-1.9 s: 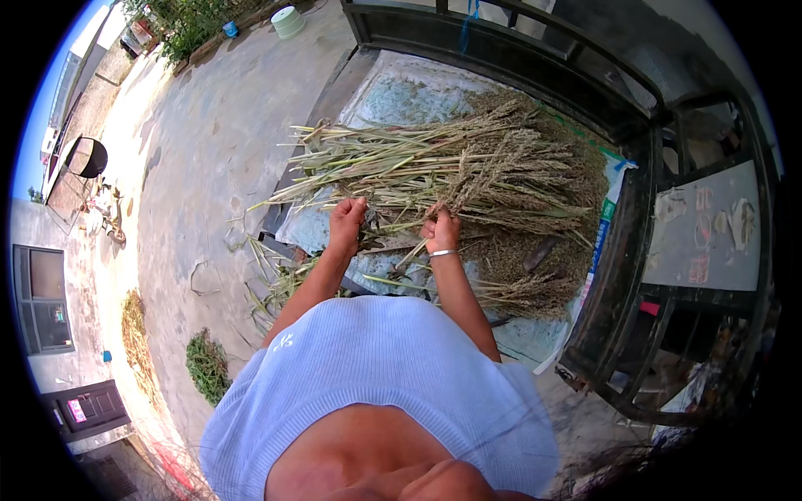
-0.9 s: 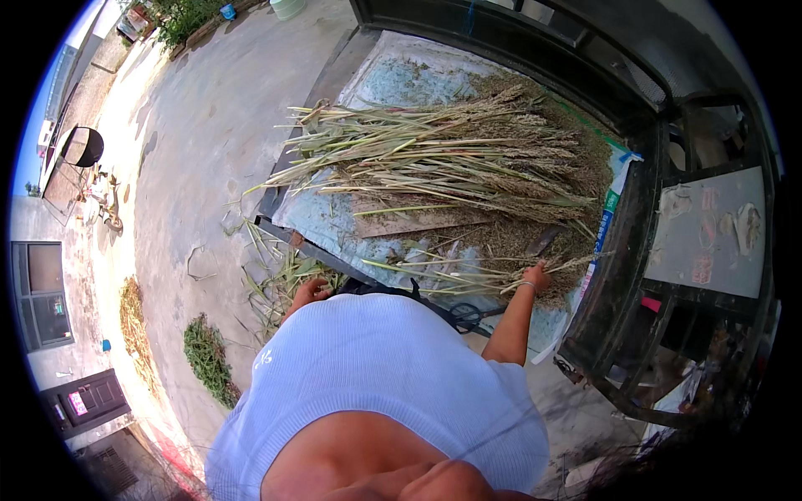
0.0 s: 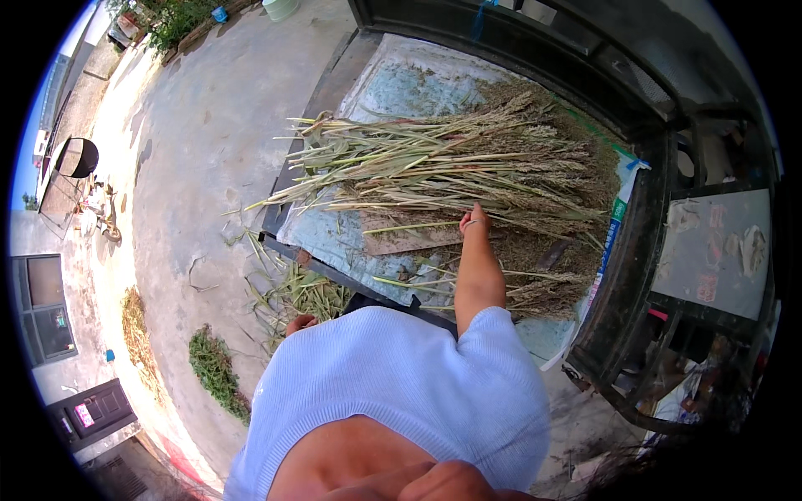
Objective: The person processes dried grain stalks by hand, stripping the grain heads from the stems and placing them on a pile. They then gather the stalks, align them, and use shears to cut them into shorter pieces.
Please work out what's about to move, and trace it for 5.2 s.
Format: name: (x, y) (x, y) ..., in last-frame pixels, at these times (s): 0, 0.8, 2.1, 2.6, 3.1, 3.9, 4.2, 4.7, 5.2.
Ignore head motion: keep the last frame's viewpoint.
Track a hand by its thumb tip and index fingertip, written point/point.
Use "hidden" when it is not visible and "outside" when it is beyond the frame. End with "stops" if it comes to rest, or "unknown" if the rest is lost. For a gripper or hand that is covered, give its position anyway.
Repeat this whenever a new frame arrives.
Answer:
single grain stalk: (461, 223) (494, 242) (495, 237) (502, 234) (531, 261) hidden hidden hidden hidden
thin grain stalk: hidden hidden hidden hidden hidden (474, 225) (473, 261) (488, 269) (485, 245)
long green leaf: hidden hidden (465, 161) (532, 268) hidden hidden hidden hidden hidden
left hand: (315, 322)/(312, 319) (451, 276)/(445, 264) (448, 249)/(446, 256) (445, 265)/(431, 266) (259, 327)/(246, 321) (310, 323)/(305, 320) (382, 273)/(378, 251) (419, 282)/(407, 279) (270, 350)/(259, 350)
right hand: (480, 204)/(472, 212) (461, 257)/(452, 264) (478, 237)/(464, 242) (502, 230)/(483, 235) (548, 256)/(538, 260) (488, 215)/(488, 224) (485, 246)/(485, 258) (521, 256)/(509, 262) (504, 228)/(504, 233)

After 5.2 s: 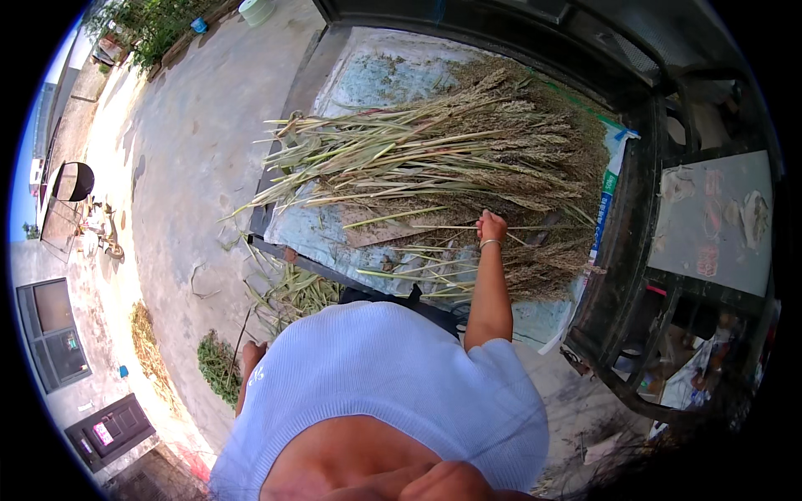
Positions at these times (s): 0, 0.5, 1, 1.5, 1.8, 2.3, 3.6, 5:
small bunch of grain stalks: hidden (455, 239) (469, 257) (480, 259) (476, 253) (464, 236) (489, 244) (478, 258)
left hand: (268, 347)/(258, 348) (316, 328)/(311, 325) (372, 242)/(371, 221) (434, 236)/(434, 224) (423, 224)/(414, 231) (456, 222)/(452, 232) (361, 195)/(361, 207) (379, 238)/(368, 242)
right hand: (488, 208)/(489, 214) (475, 213)/(475, 217) (497, 236)/(495, 235) (506, 244)/(500, 238) (490, 237)/(484, 232) (473, 218)/(470, 222) (556, 222)/(529, 226) (524, 239)/(505, 242)

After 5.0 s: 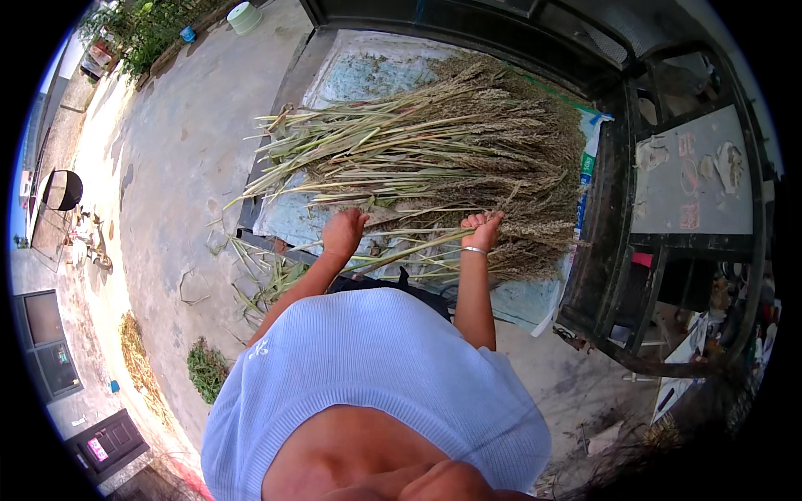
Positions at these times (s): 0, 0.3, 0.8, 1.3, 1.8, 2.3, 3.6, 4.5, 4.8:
small bunch of grain stalks: (461, 233) (489, 253) (463, 250) hidden hidden hidden hidden hidden hidden
left hand: (364, 216)/(353, 221) (246, 279)/(238, 286) (281, 327)/(280, 332) (277, 315)/(277, 317) (315, 256)/(315, 255) (406, 252)/(397, 253) (324, 232)/(322, 229) (266, 253)/(265, 252) (248, 202)/(248, 198)
right hand: (504, 212)/(486, 216) (524, 232)/(509, 237) (485, 215)/(503, 209) (456, 210)/(456, 213) (442, 226)/(440, 229) (431, 228)/(426, 234) (338, 255)/(337, 249) (440, 192)/(434, 192) (439, 191)/(435, 197)

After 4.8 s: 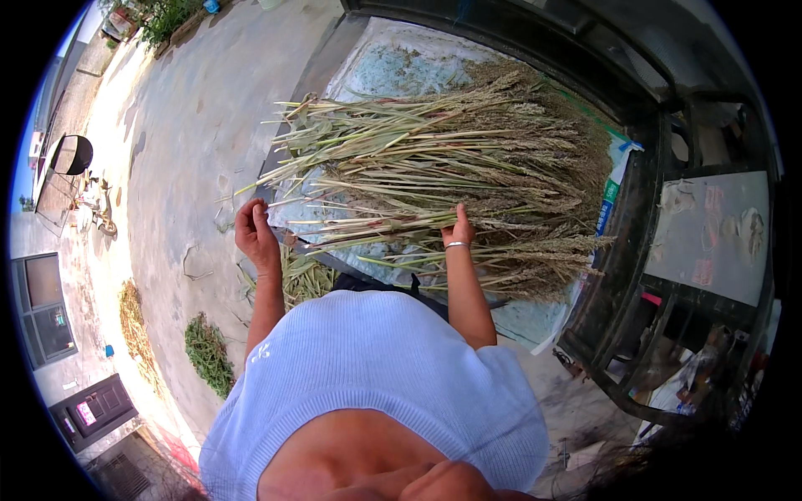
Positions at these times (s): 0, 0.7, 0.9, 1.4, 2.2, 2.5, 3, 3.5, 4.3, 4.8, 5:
bunch of dark-headed grain stalks: (426, 222) (430, 198) (439, 156) (444, 212) (461, 182) (442, 181) (450, 171) (445, 162) (267, 159) (134, 306) (177, 224)
bunch of green stalks with pale heads: hidden hidden hidden hidden (524, 211) (521, 206) (481, 206) (476, 204) (498, 233) (495, 219) (464, 218)
left hand: (263, 206)/(264, 201) (411, 227)/(414, 215) (403, 211)/(407, 198) (412, 240)/(419, 226) (432, 239)/(434, 220) (409, 234)/(412, 217) (424, 227)/(424, 218) (424, 214)/(422, 213) (254, 208)/(245, 208) (172, 323)/(168, 337) (210, 271)/(205, 277)
right hand: (462, 204)/(456, 208) (477, 208)/(474, 207) (500, 206)/(498, 207) (545, 194)/(539, 198) (470, 208)/(460, 199) (533, 201)/(521, 195) (492, 193)/(498, 201) (487, 186)/(481, 184) (555, 215)/(543, 222) (559, 206)/(543, 208) (541, 186)/(521, 192)

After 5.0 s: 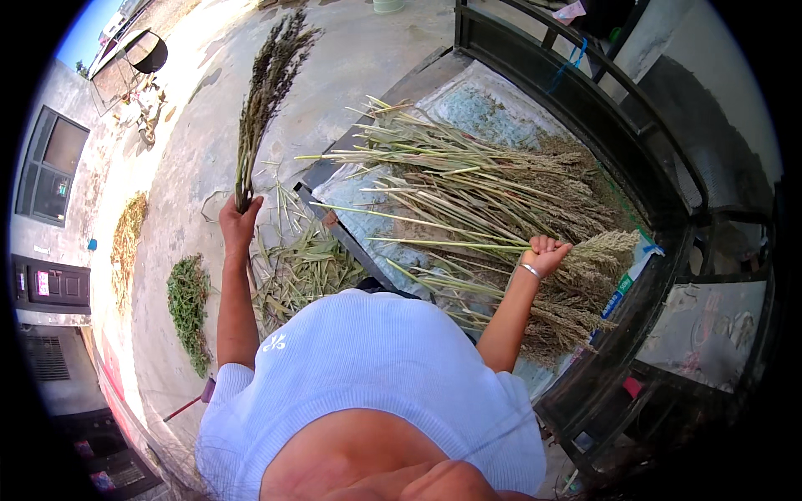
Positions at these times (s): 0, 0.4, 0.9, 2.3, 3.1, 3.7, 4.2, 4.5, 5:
black shears: hidden hidden hidden hidden (462, 347) (456, 350) (458, 364) (447, 345) (437, 299)
bunch of dark-headed grain stalks: (251, 144) (422, 169) (429, 190) (430, 204) (428, 209) (439, 198) stops
bunch of green stalks with pale heads: (508, 247) (509, 245) (509, 255) (503, 266) (485, 264) stops
left hand: (258, 201)/(250, 204) (389, 197)/(386, 188) (393, 225)/(389, 220) (392, 250)/(390, 248) (392, 250)/(389, 246) (403, 237)/(408, 230) (401, 228)/(408, 224) (409, 229)/(414, 224) (412, 229)/(418, 223)
right hand: (572, 247)/(555, 246) (579, 236)/(559, 240) (573, 246)/(558, 247) (545, 254)/(535, 257) (480, 346)/(475, 353) (465, 343)/(466, 353) (477, 366)/(477, 364) (462, 350)/(458, 335) (427, 312)/(432, 295)

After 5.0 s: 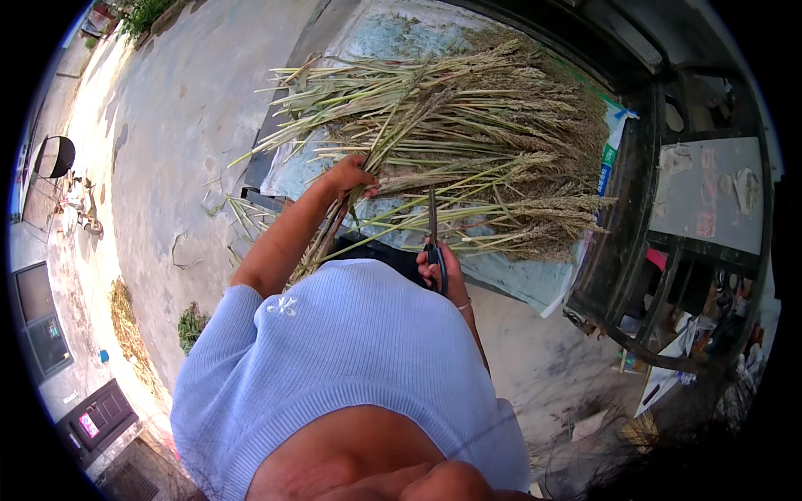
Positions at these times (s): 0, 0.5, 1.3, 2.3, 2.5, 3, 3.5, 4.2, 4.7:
black shears: (434, 244) (409, 216) (423, 235) (404, 278) (398, 275) (384, 268) (420, 289) (523, 287) (541, 259)
bunch of dark-headed grain stalks: (386, 135) (392, 139) (271, 191) (396, 113) stops
bunch of green stalks with pale heads: (464, 188) (464, 188) (464, 188) (464, 188) (452, 205) (462, 207) (483, 195) stops
left hand: (376, 182)/(379, 173) (383, 189)/(380, 180) (269, 246)/(265, 244) (375, 148)/(371, 136) (363, 231)/(358, 226) (364, 258)/(358, 259) (314, 257)/(307, 256) (356, 210)/(355, 212) (432, 211)/(428, 210)
right hand: (430, 263)/(427, 242) (399, 216)/(403, 224) (418, 246)/(419, 241) (395, 287)/(408, 284) (390, 283)/(402, 282) (373, 269)/(386, 271) (413, 301)/(416, 286) (520, 282)/(528, 286) (517, 221)/(514, 222)

